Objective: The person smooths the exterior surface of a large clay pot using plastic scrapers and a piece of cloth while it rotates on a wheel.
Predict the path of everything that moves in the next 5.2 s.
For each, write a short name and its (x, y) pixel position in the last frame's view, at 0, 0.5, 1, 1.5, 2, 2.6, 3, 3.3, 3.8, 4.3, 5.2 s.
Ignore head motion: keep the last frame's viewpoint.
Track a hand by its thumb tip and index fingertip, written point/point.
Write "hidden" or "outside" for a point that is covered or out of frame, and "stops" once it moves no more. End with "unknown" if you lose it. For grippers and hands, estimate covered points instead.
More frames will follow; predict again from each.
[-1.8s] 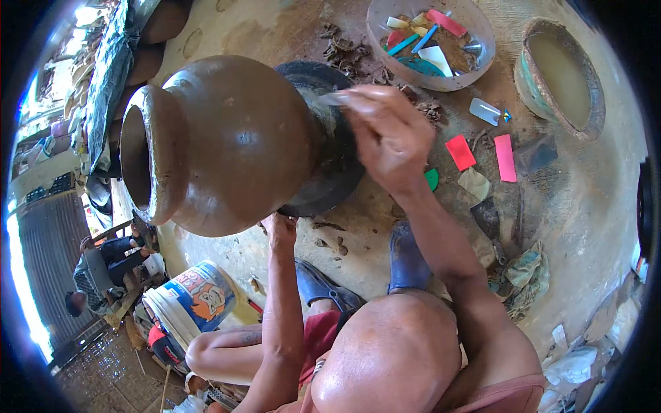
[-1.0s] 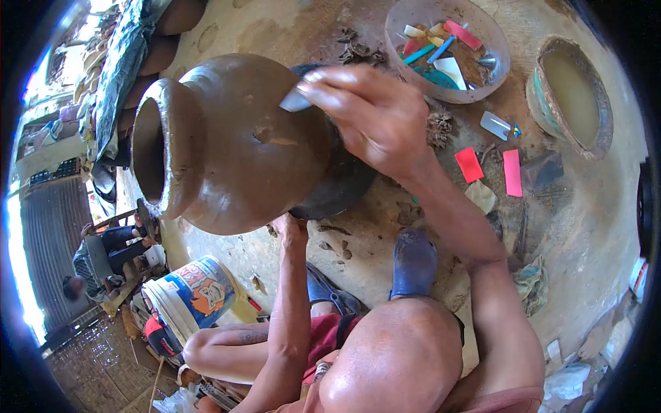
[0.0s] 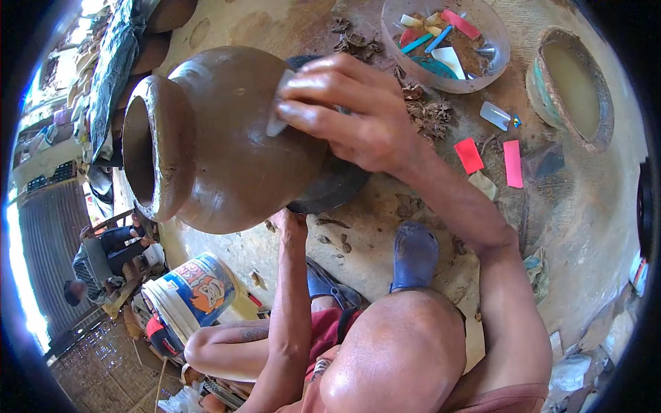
large brown clay pot: (227, 140) (221, 142) (218, 143) (216, 142) (205, 146) (223, 140) (226, 142) (239, 136) (228, 135) (215, 144) (220, 136)
dark round pottery wheel: (330, 173) (327, 173) (324, 135) (324, 116) (318, 115) (333, 140) (330, 146) (347, 146) (332, 142) (321, 145) (323, 146)
small translucent white plastic scraper: (279, 104) (291, 99) (332, 135) (324, 145) (321, 139) (344, 88) (319, 115) (343, 109) (333, 115) (322, 129) (327, 129)
left hand: (270, 193)/(280, 184) (267, 191)/(279, 182) (268, 189)/(281, 180) (273, 181)/(269, 172) (268, 182)/(262, 175) (262, 181)/(266, 173) (283, 189)/(289, 185) (284, 193)/(303, 187) (287, 192)/(307, 189) (263, 186)/(278, 182) (268, 186)/(285, 181)
right hand: (315, 129)/(293, 105) (330, 120)/(312, 101) (353, 140)/(342, 129) (337, 139)/(333, 129) (334, 135)/(332, 129) (349, 87)/(343, 78) (346, 122)/(329, 112) (352, 118)/(338, 107) (347, 128)/(340, 117) (346, 141)/(333, 129) (349, 147)/(334, 134)

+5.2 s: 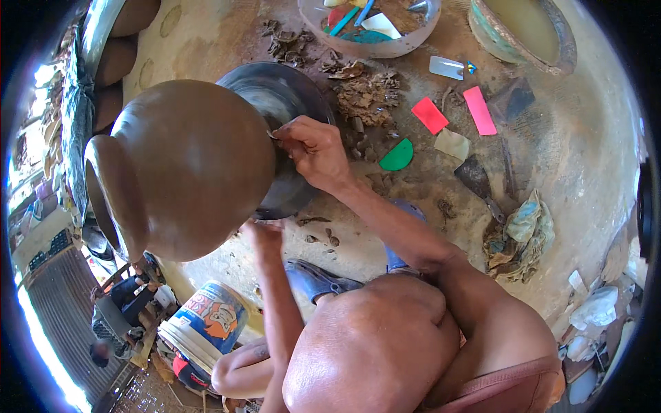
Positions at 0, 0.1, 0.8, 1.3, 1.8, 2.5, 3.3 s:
large brown clay pot: (183, 170) (168, 183) (183, 174) (182, 180) (168, 178) hidden hidden
dark round pottery wheel: (283, 150) (268, 155) (281, 148) (283, 153) (270, 157) hidden hidden
small translucent white plastic scraper: (272, 134) (256, 138) (272, 122) (274, 118) (262, 119) (265, 156) (266, 172)
left hand: (241, 204)/(257, 195) (230, 208)/(241, 200) (288, 204)/(302, 199) (274, 205)/(296, 200) (220, 198)/(231, 191) unknown
right hand: (299, 145)/(279, 136) (290, 144)/(271, 138) (289, 129)/(277, 121) (287, 123)/(277, 115) (279, 128)/(267, 118) (285, 159)/(273, 150) (286, 178)/(272, 170)

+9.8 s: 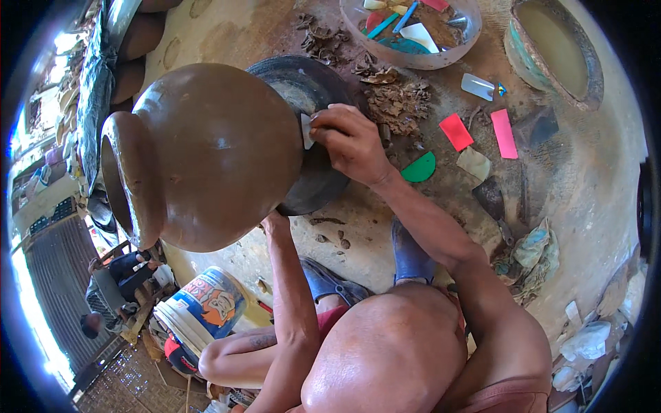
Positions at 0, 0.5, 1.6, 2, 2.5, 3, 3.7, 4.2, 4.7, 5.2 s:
large brown clay pot: hidden (203, 162) (195, 160) (201, 166) (198, 161) (205, 165) (213, 153) (222, 152) (216, 149) (222, 153)
dark round pottery wheel: hidden (311, 146) (301, 145) (308, 143) (301, 144) (308, 146) (318, 145) (330, 143) (321, 143) (330, 144)
small translucent white plastic scraper: (307, 131) (267, 85) (293, 105) (302, 104) (291, 109) (302, 114) (310, 115) (318, 116) (308, 120) (311, 124)
right hand: (322, 138)/(316, 132) (285, 88)/(277, 81) (307, 117)/(300, 110) (313, 117)/(305, 112) (305, 119)/(298, 113) (318, 125)/(312, 118) (323, 129)/(315, 121) (333, 128)/(323, 118) (323, 132)/(309, 122) (323, 136)/(310, 129)

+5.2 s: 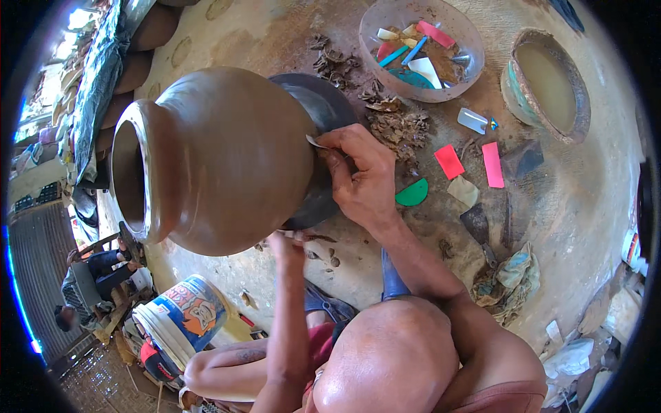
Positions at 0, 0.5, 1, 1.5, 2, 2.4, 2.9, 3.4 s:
large brown clay pot: (213, 162) (204, 159) (203, 165) (203, 158) (200, 164) (210, 160) (228, 143) (220, 151)
dark round pottery wheel: (320, 163) (309, 165) (308, 128) (307, 124) (303, 118) (318, 114) (334, 174) (330, 121)
small translucent white plastic scraper: (314, 141) (296, 142) (293, 153) (286, 152) (272, 152) (280, 152) (267, 150) (248, 204)
left hand: (263, 215)/(276, 207) (257, 215)/(276, 204) (254, 214)/(266, 202) (252, 210)/(263, 200) (254, 208)/(262, 198) (271, 209)/(287, 202) (280, 215)/(299, 211) (261, 207)/(259, 202)
right hand: (324, 154)/(314, 146) (315, 158)/(302, 145) (317, 164)/(304, 155) (314, 163)/(300, 153) (305, 159)/(291, 151) (311, 159)/(294, 150) (296, 158)/(273, 149) (287, 214)/(255, 200)

